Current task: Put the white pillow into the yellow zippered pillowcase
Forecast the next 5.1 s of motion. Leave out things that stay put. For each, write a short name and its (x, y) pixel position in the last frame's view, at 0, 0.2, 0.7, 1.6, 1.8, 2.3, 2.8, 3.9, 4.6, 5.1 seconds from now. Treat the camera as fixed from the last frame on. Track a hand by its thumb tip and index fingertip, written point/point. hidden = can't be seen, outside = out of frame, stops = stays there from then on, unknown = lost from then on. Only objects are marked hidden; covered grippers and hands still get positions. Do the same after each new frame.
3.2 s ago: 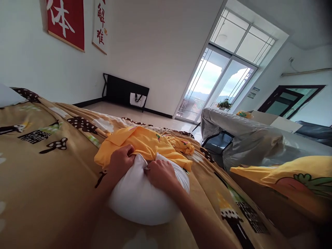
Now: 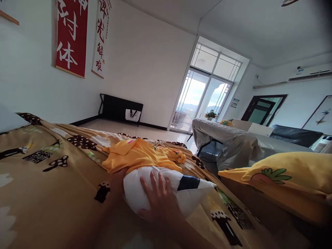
white pillow with navy stripe: (162, 191) (161, 190) (162, 183) (164, 185) (166, 183) (170, 182) (176, 183) (178, 192) (176, 199) (172, 197)
yellow zippered pillowcase: (136, 155) (136, 156) (139, 152) (138, 155) (142, 152) (145, 148) (150, 144) (140, 161) stops
right hand: (138, 213)/(141, 178) (135, 203)/(137, 174) (147, 178)/(147, 167) (137, 187)/(138, 176) (147, 180)/(148, 169) (159, 174)/(160, 162) (160, 184)/(167, 162) (145, 196)/(145, 176) (172, 211)/(171, 188) (164, 209)/(161, 190)

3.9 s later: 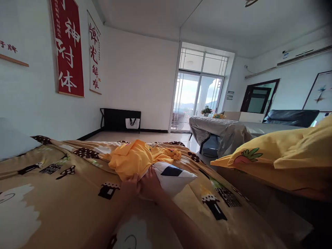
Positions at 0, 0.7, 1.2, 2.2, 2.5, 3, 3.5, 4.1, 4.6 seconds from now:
white pillow with navy stripe: (165, 180) (162, 184) (160, 184) (157, 186) stops
right hand: (138, 185)/(137, 170) (159, 194)/(158, 176) (154, 194)/(151, 180) (150, 191)/(147, 185) stops

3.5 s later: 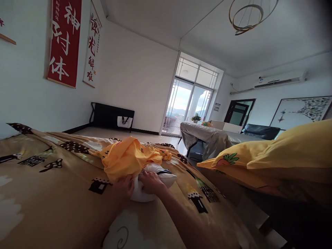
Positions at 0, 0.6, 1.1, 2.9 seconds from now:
white pillow with navy stripe: (150, 182) (151, 182) (150, 182) (133, 180)
right hand: (144, 188)/(140, 181) (143, 188)/(140, 181) (143, 188)/(140, 180) (142, 175)/(138, 170)

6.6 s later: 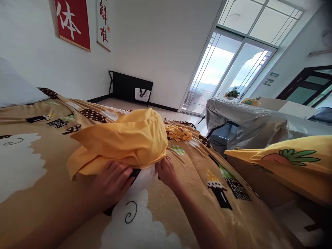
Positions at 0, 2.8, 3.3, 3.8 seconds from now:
white pillow with navy stripe: (141, 176) (157, 147) (156, 134) (154, 118)
yellow zippered pillowcase: (123, 142) (134, 109) (151, 99) (170, 47)
left hand: (132, 176)/(135, 169) (152, 124)/(150, 132) (199, 176)/(178, 182) (84, 57)/(71, 88)
right hand: (156, 159)/(154, 155) (131, 158)/(134, 144) (149, 131)/(146, 133) (162, 96)/(159, 93)

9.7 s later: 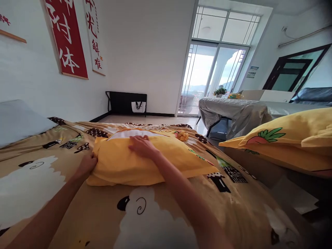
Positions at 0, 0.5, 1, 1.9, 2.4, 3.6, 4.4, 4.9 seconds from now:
yellow zippered pillowcase: (145, 160) (141, 157) (139, 157) (142, 151) (142, 150) (142, 167) (143, 158) (140, 160)
left hand: (98, 159)/(98, 158) (101, 159)/(94, 166) (96, 172)/(103, 168) (97, 166)/(97, 173) (102, 170)/(102, 176) unknown
right hand: (128, 147)/(129, 140) (127, 123)/(128, 127) (129, 124)/(131, 128) (139, 116)/(140, 119) (144, 116)/(142, 120) (127, 136)/(129, 137) (144, 122)/(147, 126) (144, 120)/(147, 124)

